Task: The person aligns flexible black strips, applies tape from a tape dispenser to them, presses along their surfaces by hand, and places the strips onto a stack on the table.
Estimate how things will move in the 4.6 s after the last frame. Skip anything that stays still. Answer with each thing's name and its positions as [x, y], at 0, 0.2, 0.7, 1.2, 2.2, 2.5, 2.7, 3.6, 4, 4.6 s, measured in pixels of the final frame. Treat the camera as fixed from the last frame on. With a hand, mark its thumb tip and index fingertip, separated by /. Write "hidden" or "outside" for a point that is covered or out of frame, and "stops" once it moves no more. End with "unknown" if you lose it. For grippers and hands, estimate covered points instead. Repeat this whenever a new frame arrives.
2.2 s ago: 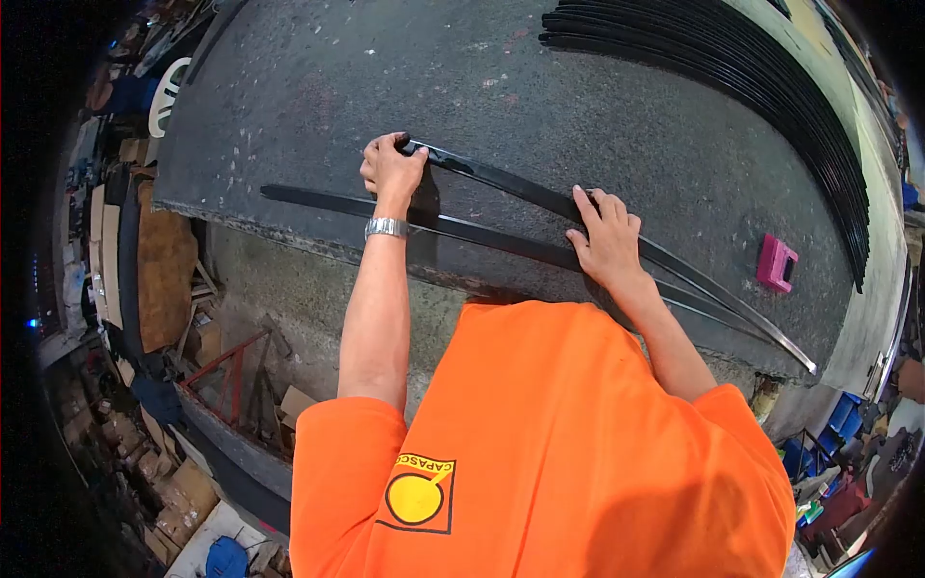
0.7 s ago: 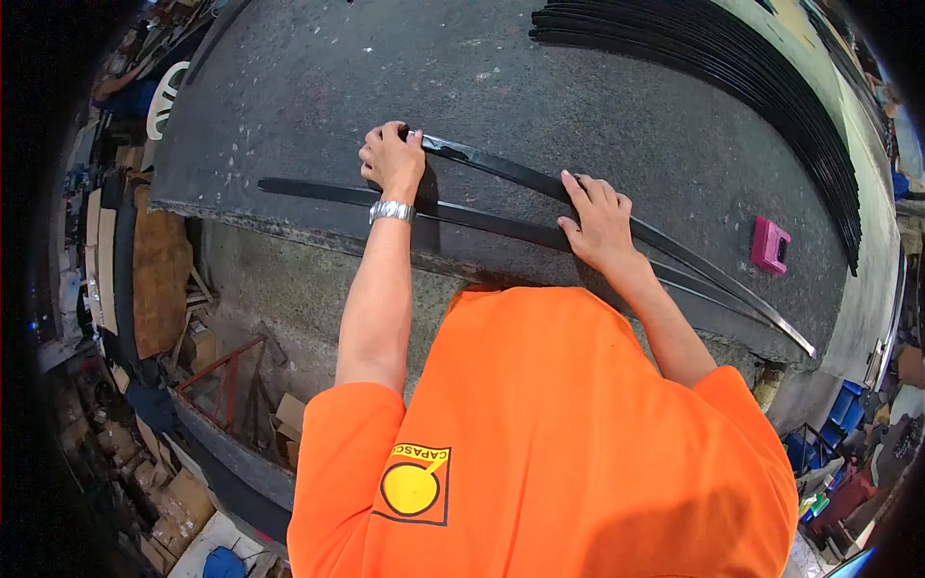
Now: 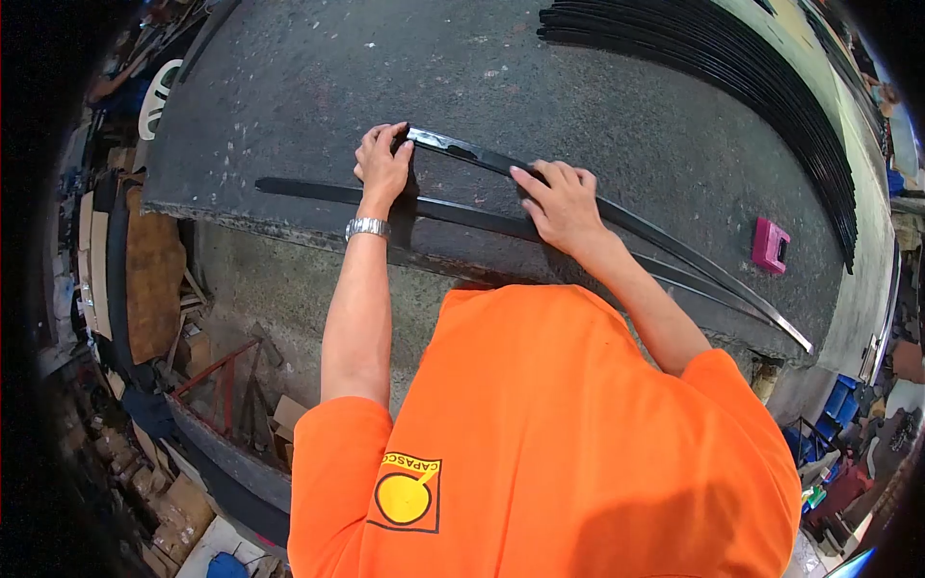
long flexible black strip: [624, 218] [621, 216] [614, 210] [622, 206] [631, 219] [637, 224] [636, 224] [643, 228] [637, 224] [622, 213]
left hand: [409, 145]/[403, 127] [412, 146]/[403, 125] [412, 146]/[404, 127] [411, 146]/[403, 125] [469, 149]/[420, 126] [464, 149]/[418, 126] [460, 150]/[417, 126] [451, 146]/[428, 127] [436, 143]/[407, 122] [431, 143]/[401, 122]
right hand: [528, 205]/[517, 173] [493, 184]/[479, 162] [478, 177]/[466, 154] [485, 176]/[474, 155] [550, 199]/[540, 176] [553, 200]/[543, 176] [552, 199]/[541, 175] [554, 202]/[543, 179] [552, 198]/[539, 177] [487, 167]/[470, 157]

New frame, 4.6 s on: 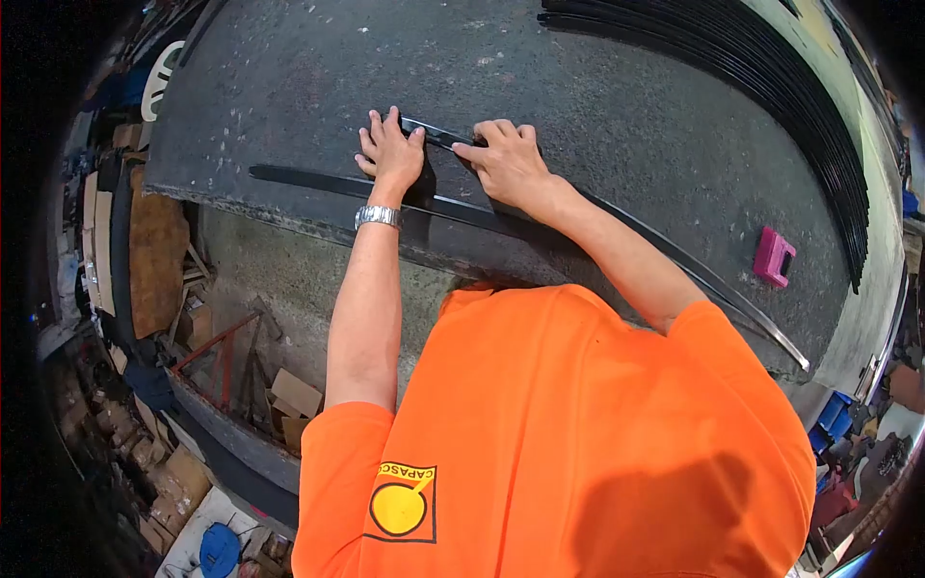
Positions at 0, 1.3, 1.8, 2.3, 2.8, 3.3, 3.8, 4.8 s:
long flexible black strip: [616, 214] [622, 218] [630, 226] [633, 228] [619, 221] [618, 219] [626, 224] [602, 210]
left hand: [420, 132]/[391, 110] [421, 131]/[392, 109] [459, 147]/[395, 114] [455, 137]/[404, 117] [406, 123]/[367, 117] [413, 123]/[373, 117] [414, 123]/[373, 117] [396, 138]/[375, 108]
right hand: [473, 161]/[457, 149] [463, 169]/[450, 150] [520, 195]/[512, 169] [523, 196]/[515, 169] [523, 195]/[514, 167] [521, 195]/[511, 166] [523, 196]/[512, 168] [523, 196]/[520, 165]

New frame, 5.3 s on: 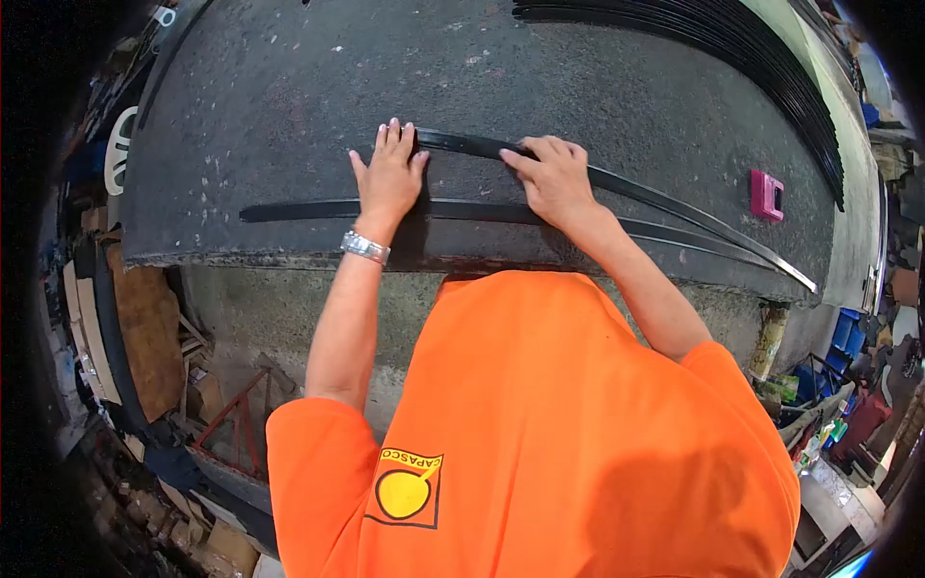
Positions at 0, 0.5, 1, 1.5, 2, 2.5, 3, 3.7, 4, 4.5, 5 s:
long flexible black strip: [607, 179] [597, 178] [615, 183] [621, 184] [623, 186] [629, 188] [674, 209] [720, 229] [754, 249] [781, 261] [767, 246]
left hand: [432, 157]/[419, 126] [417, 150]/[409, 126] [437, 137]/[424, 127] [445, 138]/[435, 122] [475, 144]/[463, 130] [368, 118]/[338, 88] [631, 189]/[616, 184] [708, 238]/[700, 205] [749, 259]/[748, 237] [752, 250]/[757, 238] [736, 235]/[736, 226]
right hand: [524, 174]/[505, 155] [482, 163]/[458, 145] [550, 174]/[540, 149] [556, 174]/[545, 148] [555, 174]/[545, 149] [554, 178]/[547, 149] [664, 248]/[666, 222] [766, 310]/[772, 299] [783, 294]/[793, 282] [812, 291]/[821, 281] [811, 290]/[815, 286]

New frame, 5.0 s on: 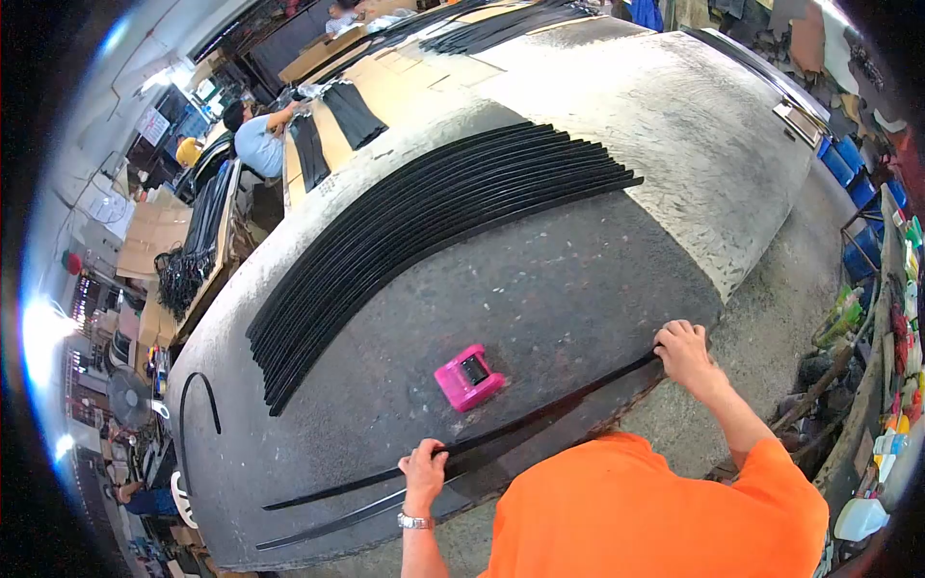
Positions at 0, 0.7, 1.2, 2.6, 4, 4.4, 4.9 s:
long flexible black strip: [474, 441] [389, 462] [396, 476] [377, 452] [369, 450] [377, 441] [408, 420]
left hand: [444, 457]/[440, 449] [463, 445]/[453, 422] [460, 452]/[459, 431] [428, 430]/[429, 418] [407, 414]/[409, 403] [426, 402]/[426, 393] [443, 388]/[442, 379]
right hand: [657, 353]/[655, 344] [479, 423]/[485, 404] [472, 440]/[482, 428] [561, 355]/[561, 337] [426, 408]/[425, 405] [436, 399]/[436, 396] [542, 332]/[536, 326]

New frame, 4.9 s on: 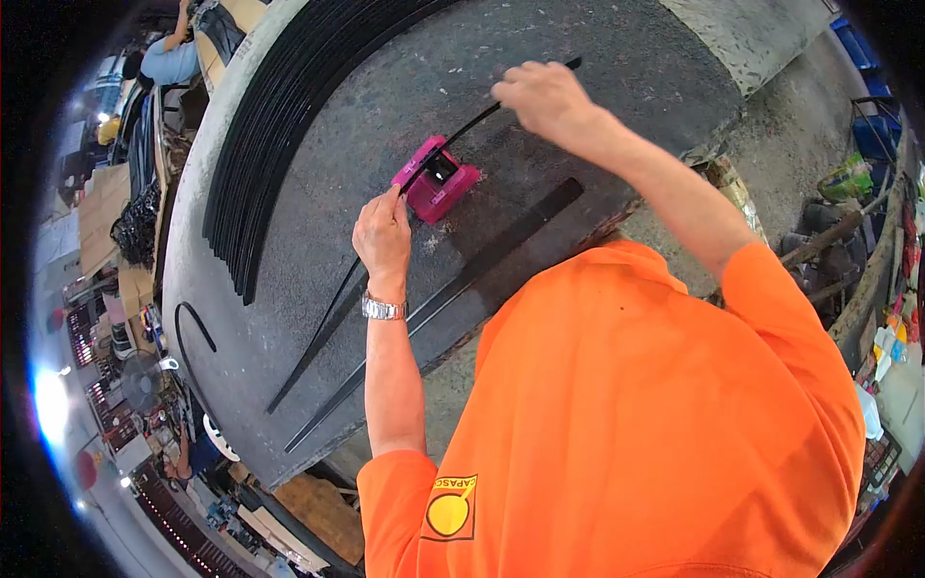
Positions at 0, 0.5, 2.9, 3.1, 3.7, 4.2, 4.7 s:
long flexible black strip: [364, 251] [460, 135] hidden [425, 112] [259, 371] [289, 336] [370, 220]
right hand: [518, 104]/[509, 98] [695, 35]/[694, 30] unknown

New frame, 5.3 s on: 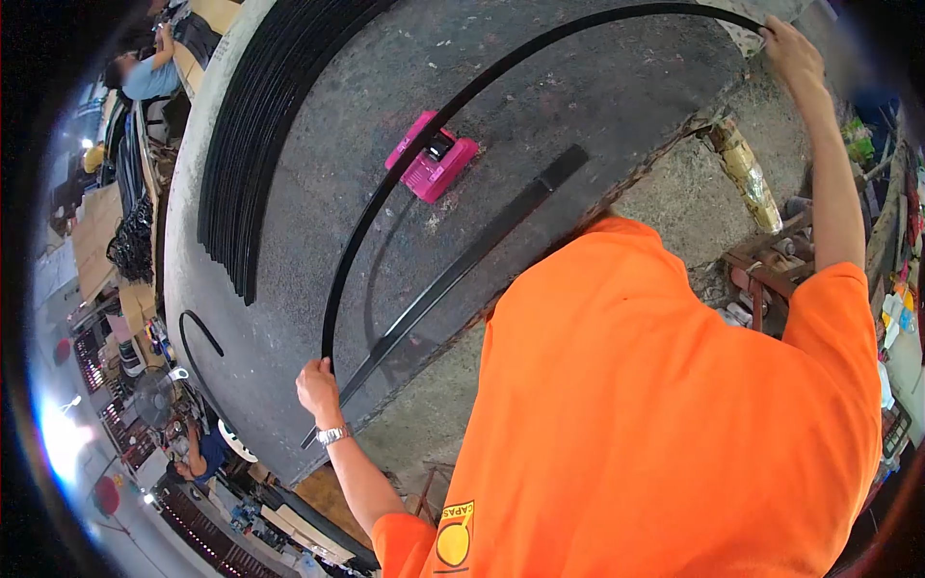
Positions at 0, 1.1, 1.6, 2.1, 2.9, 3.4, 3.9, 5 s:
long flexible black strip: [465, 95] hidden hidden [819, 68] [519, 25] [379, 63] [307, 145] [278, 232]

